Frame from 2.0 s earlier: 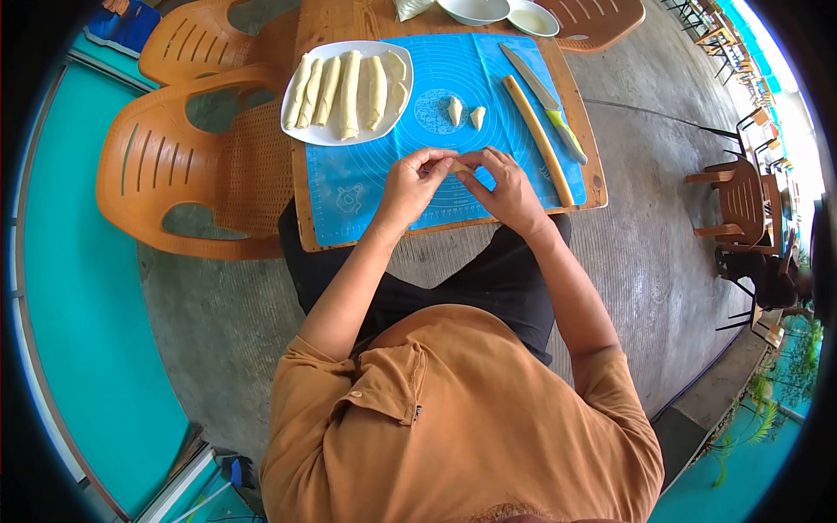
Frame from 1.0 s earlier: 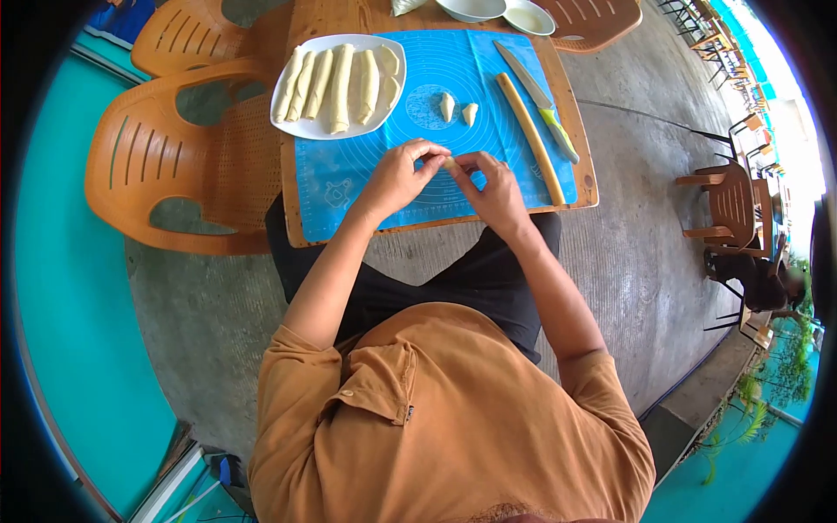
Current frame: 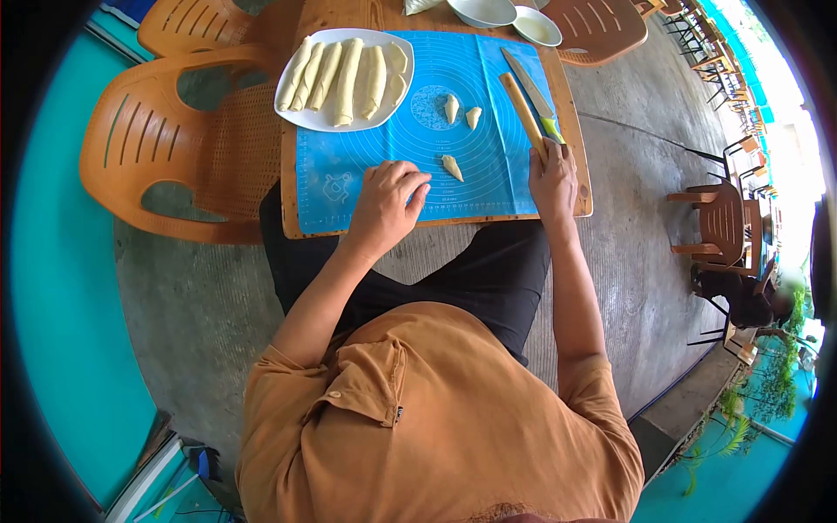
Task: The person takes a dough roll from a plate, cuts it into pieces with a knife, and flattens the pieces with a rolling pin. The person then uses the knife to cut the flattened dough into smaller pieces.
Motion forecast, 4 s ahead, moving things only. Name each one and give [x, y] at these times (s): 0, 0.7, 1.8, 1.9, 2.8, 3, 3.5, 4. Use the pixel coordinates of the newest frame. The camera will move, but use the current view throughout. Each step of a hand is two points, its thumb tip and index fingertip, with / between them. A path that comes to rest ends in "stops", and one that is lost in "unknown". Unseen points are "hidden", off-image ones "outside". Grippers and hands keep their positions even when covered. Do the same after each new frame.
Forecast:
wooden rolling pin: [535, 133] [469, 166] [461, 160] [460, 158] [449, 147] [447, 145] [443, 142] [454, 150]
left hand: [426, 187]/[427, 176] [422, 166]/[431, 140] [426, 184]/[424, 168] [426, 180]/[423, 164] [408, 146]/[402, 147] [405, 139]/[399, 139] [419, 158]/[413, 140] [425, 163]/[425, 140]
right hand: [532, 148]/[543, 137] [482, 188]/[487, 168] [483, 155]/[477, 143] [481, 152]/[476, 139] [463, 129]/[471, 126] [459, 122]/[467, 121] [462, 137]/[461, 125] [478, 149]/[469, 134]

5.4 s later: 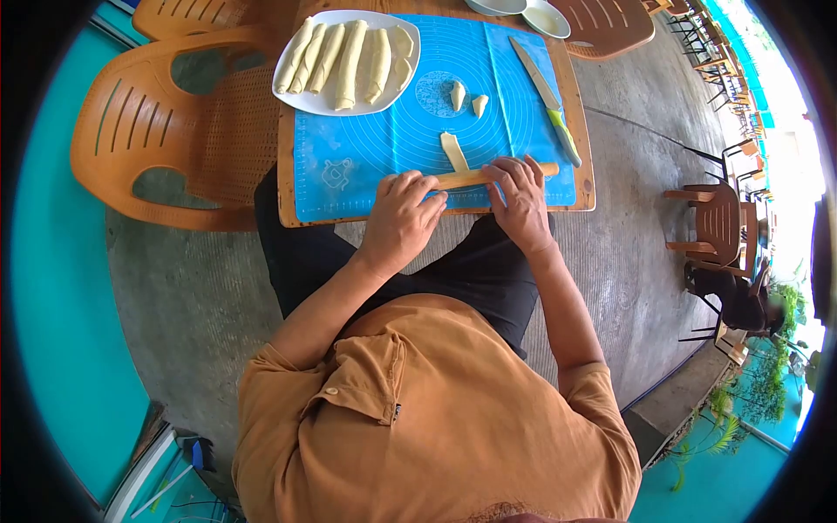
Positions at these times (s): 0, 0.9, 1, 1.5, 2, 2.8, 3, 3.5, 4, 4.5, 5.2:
wooden rolling pin: [476, 177] [477, 168] [478, 163] [474, 141] [475, 136] [475, 145] [476, 152] [479, 177] [486, 179] [474, 155] [474, 141]
left hand: [439, 204]/[444, 190] [429, 189]/[430, 161] [430, 186]/[429, 155] [430, 135]/[421, 114] [428, 120]/[423, 120] [423, 151]/[423, 136] [424, 167]/[427, 150] [436, 202]/[438, 184] [434, 202]/[436, 179] [428, 182]/[423, 150] [422, 132]/[412, 112]
right hand: [493, 180]/[488, 163] [492, 173]/[486, 153] [491, 166]/[486, 147] [485, 125]/[494, 111] [481, 135]/[482, 118] [483, 150]/[475, 128] [490, 159]/[478, 140] [495, 182]/[485, 166] [495, 184]/[490, 169] [486, 153]/[482, 140] [474, 143]/[475, 126]

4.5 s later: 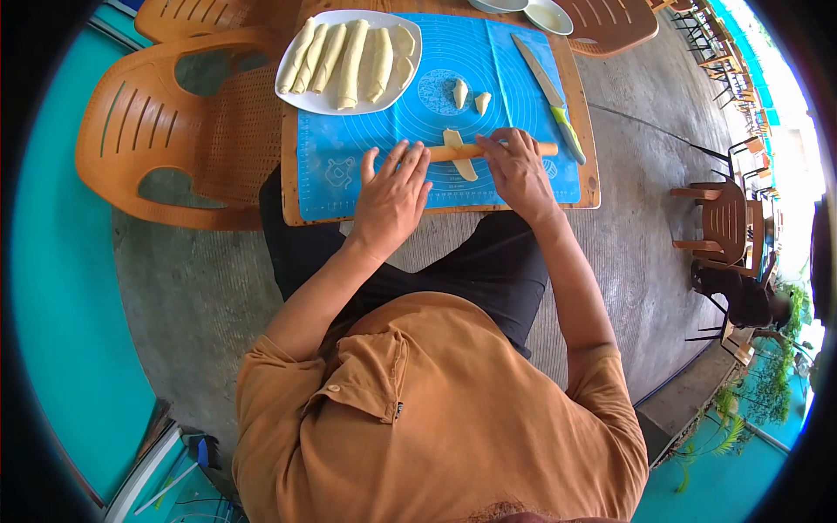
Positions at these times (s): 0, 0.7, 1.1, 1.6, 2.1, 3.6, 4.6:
wooden rolling pin: [475, 152] [475, 138] [517, 107] [534, 113] stops
knife with green handle: [556, 99] [556, 99] [556, 99] [556, 99] [560, 102] [530, 178] [528, 177]
left hand: [431, 179]/[425, 148] [424, 130]/[414, 111] [414, 145]/[407, 122] [445, 192]/[441, 175] [456, 195]/[453, 168] [457, 196]/[455, 164] [440, 159]/[444, 140]
right hand: [489, 151]/[484, 137] [477, 141]/[477, 124] [514, 121]/[517, 102] [524, 109]/[533, 97] [558, 113]/[565, 104] [550, 201]/[541, 179] [548, 201]/[537, 177]

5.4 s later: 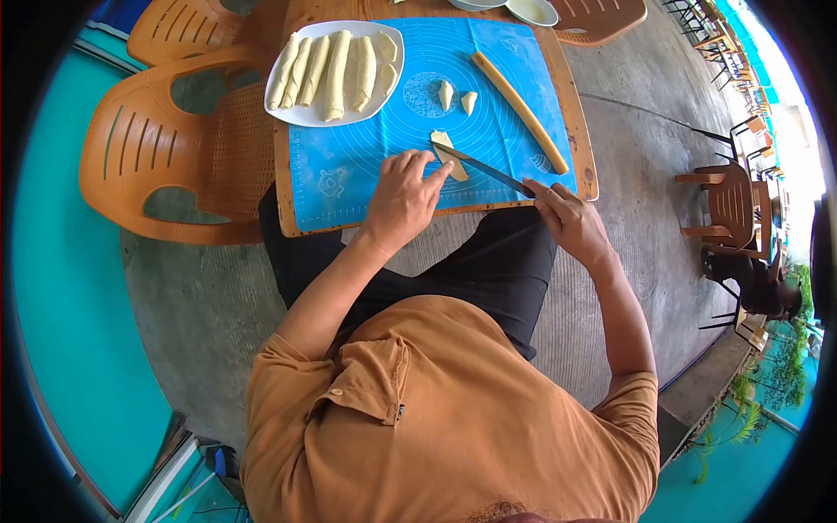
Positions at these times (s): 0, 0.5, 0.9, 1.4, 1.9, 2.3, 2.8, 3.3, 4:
knife with green handle: [513, 183] [524, 184] [518, 194] [519, 196] [518, 196] [516, 200] [518, 201] [577, 133] [561, 106]
left hand: [437, 180]/[451, 161] [438, 185]/[445, 167] [435, 169]/[434, 153] [438, 167]/[438, 158] [440, 161]/[436, 159] [441, 161]/[437, 159] [434, 169]/[431, 155] [439, 190]/[439, 178] [382, 175]/[378, 165]
right hand: [539, 198]/[529, 176] [555, 205]/[546, 183] [550, 213]/[540, 191] [545, 213]/[536, 191] [544, 217]/[534, 191] [540, 219]/[530, 193] [544, 221]/[534, 196] [582, 145]/[583, 121] [565, 126]/[572, 110]

